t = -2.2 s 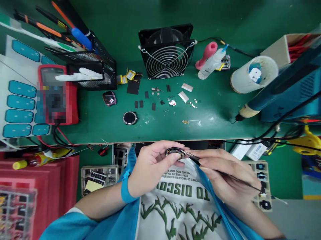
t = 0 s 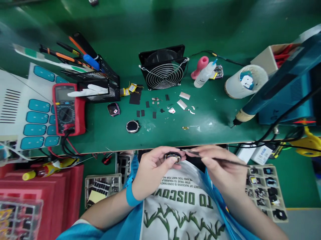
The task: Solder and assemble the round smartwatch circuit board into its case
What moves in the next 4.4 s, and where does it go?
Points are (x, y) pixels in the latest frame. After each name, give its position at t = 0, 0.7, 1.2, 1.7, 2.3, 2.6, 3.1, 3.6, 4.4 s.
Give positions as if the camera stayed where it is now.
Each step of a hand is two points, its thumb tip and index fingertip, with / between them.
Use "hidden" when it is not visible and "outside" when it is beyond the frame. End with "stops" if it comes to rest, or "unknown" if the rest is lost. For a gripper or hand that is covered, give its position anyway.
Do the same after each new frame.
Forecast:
black tweezers: (216, 159) (206, 120) (205, 126) (206, 148) (207, 155) (203, 156) (201, 155) (202, 152) (214, 166)
round watch body with circuit board: (173, 157) (168, 151) (166, 147) (166, 147) (167, 152) (171, 156) (172, 159) (172, 159) (168, 160)
tiny gold flex component: (185, 128) (185, 127) (180, 136) (172, 148) (173, 152) (174, 157) (175, 160) (175, 159) hidden
left hand: (179, 155)/(181, 153) (175, 149)/(174, 147) (175, 150)/(171, 142) (173, 150)/(171, 151) (172, 154)/(171, 145) (177, 157)/(178, 146) (178, 162)/(181, 151) (179, 162)/(181, 151) (174, 157)/(177, 154)
right hand: (200, 157)/(200, 157) (195, 123)/(197, 123) (192, 130)/(194, 131) (192, 150)/(194, 147) (196, 154)/(197, 153) (193, 157)/(193, 157) (192, 156)/(193, 155) (192, 155)/(193, 153) (199, 165)/(200, 163)

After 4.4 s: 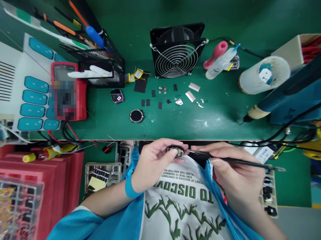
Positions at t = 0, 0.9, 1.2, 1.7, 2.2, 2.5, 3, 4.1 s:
black tweezers: (228, 160) (224, 178) (223, 176) (214, 142) (216, 135) (216, 135) (221, 134) (206, 122)
round watch body with circuit board: (175, 151) (177, 153) (178, 152) (173, 148) (174, 153) (170, 155) (161, 132) (161, 133)
left hand: (182, 149)/(185, 146) (179, 153)/(184, 147) (181, 152)/(185, 146) (176, 141)/(179, 139) (176, 151)/(178, 148) (177, 158)/(178, 155) (163, 129)/(164, 127) (140, 126)/(140, 118)
right hand: (208, 159)/(212, 156) (202, 171)/(198, 170) (202, 169)/(200, 168) (203, 140)/(199, 144) (184, 153)/(185, 150) (179, 158)/(179, 162) (208, 129)/(216, 141) (166, 138)/(159, 131)

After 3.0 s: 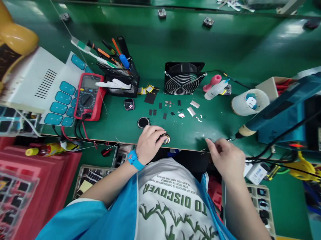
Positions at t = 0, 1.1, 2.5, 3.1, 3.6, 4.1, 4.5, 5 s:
black tweezers: (217, 145) (205, 134) stops
round watch body with circuit board: (165, 139) (165, 139) (169, 137) (168, 137) (172, 145) (175, 150) (176, 154) (176, 155)
round black watch screen with bezel: (143, 123) (144, 124) (178, 153) (188, 152) (186, 152) (190, 157) (191, 161) (192, 164)
left hand: (167, 136)/(167, 134) (147, 131)/(149, 124) (178, 161)/(177, 151) (171, 146)/(170, 137) (173, 145)/(179, 141) (174, 152)/(183, 144) (174, 157)/(185, 148) (173, 158)/(186, 149)
right hand: (205, 140)/(213, 152) (169, 144)/(163, 137) (177, 152)/(175, 147) (180, 148)/(179, 148) (176, 152)/(178, 151) (180, 153)/(183, 156) (180, 156)/(184, 158) (181, 158)/(184, 159)

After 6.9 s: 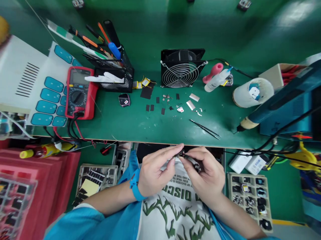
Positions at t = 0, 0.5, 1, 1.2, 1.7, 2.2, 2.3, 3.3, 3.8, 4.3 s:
black tweezers: (204, 129) (204, 129) (204, 129) (204, 129) (204, 129) (204, 129) (204, 129) (203, 129) (227, 195) (225, 202)
round watch body with circuit board: (177, 154) (177, 154) (171, 147) (165, 148) (172, 157) (177, 160) (177, 160) (165, 172) (170, 166) (169, 167)
round black watch screen with bezel: (193, 163) (192, 163) (187, 156) (173, 151) (181, 161) (186, 160) (186, 160) (155, 179) (161, 172) (161, 174)
left hand: (171, 158)/(186, 148) (172, 157)/(185, 150) (174, 148)/(177, 143) (174, 147)/(173, 142) (177, 151)/(179, 147) (174, 159)/(183, 149) (174, 161)/(183, 150) (155, 170)/(174, 164) (158, 161)/(179, 157) (158, 163)/(178, 156)
right hand: (182, 157)/(185, 157) (182, 157)/(184, 157) (180, 153)/(181, 151) (172, 166)/(174, 151) (176, 168)/(177, 155) (183, 172)/(188, 152) (182, 173)/(188, 152) (203, 129)/(205, 134) (210, 188)/(200, 190) (200, 189)/(190, 189)

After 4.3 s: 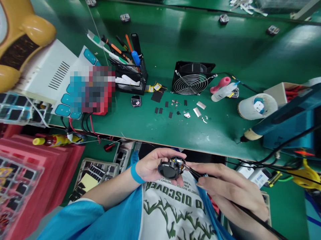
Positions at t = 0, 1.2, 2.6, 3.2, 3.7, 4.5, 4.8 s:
black tweezers: (228, 199) (227, 199) (230, 198) (229, 199) (214, 134) (220, 140) (220, 140)
round watch body with circuit board: (176, 165) (176, 163) (178, 164) (178, 162) (170, 150) (177, 153) (179, 154)
round black watch screen with bezel: (168, 170) (169, 169) (170, 169) (170, 168) (166, 155) (181, 153) (182, 154)
left hand: (167, 160)/(185, 156) (168, 159)/(185, 156) (170, 160)/(186, 155) (170, 160)/(186, 154) (166, 149)/(173, 141) (175, 153)/(179, 147) (179, 156)/(178, 149)
right hand: (205, 186)/(197, 184) (204, 186)/(194, 181) (206, 183)/(198, 182) (206, 186)/(196, 182) (208, 134)/(216, 140) (177, 162)/(179, 156) (177, 160)/(178, 157)

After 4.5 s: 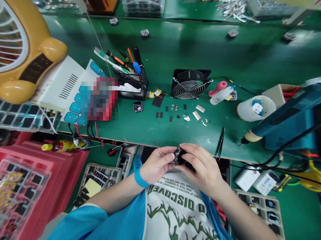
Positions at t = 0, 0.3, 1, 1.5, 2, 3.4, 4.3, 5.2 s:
round watch body with circuit board: (177, 156) (179, 156) (185, 151) (183, 152) (185, 161) (183, 165) (183, 163) (184, 162)
round black watch screen with bezel: (181, 156) (182, 157) (185, 149) (184, 151) (187, 163) (185, 166) (185, 164) (186, 163)
left hand: (176, 156)/(179, 150) (179, 158)/(179, 152) (187, 159)/(180, 140) (185, 152)/(178, 151) (185, 165)/(184, 152) (182, 169)/(188, 156) (184, 171)/(186, 156) (186, 171)/(187, 154)
right hand: (177, 165)/(180, 158) (178, 163)/(178, 160) (187, 152)/(185, 151) (181, 156)/(185, 143) (182, 170)/(185, 152) (183, 173)/(186, 159) (184, 170)/(183, 155) (183, 170)/(183, 155)

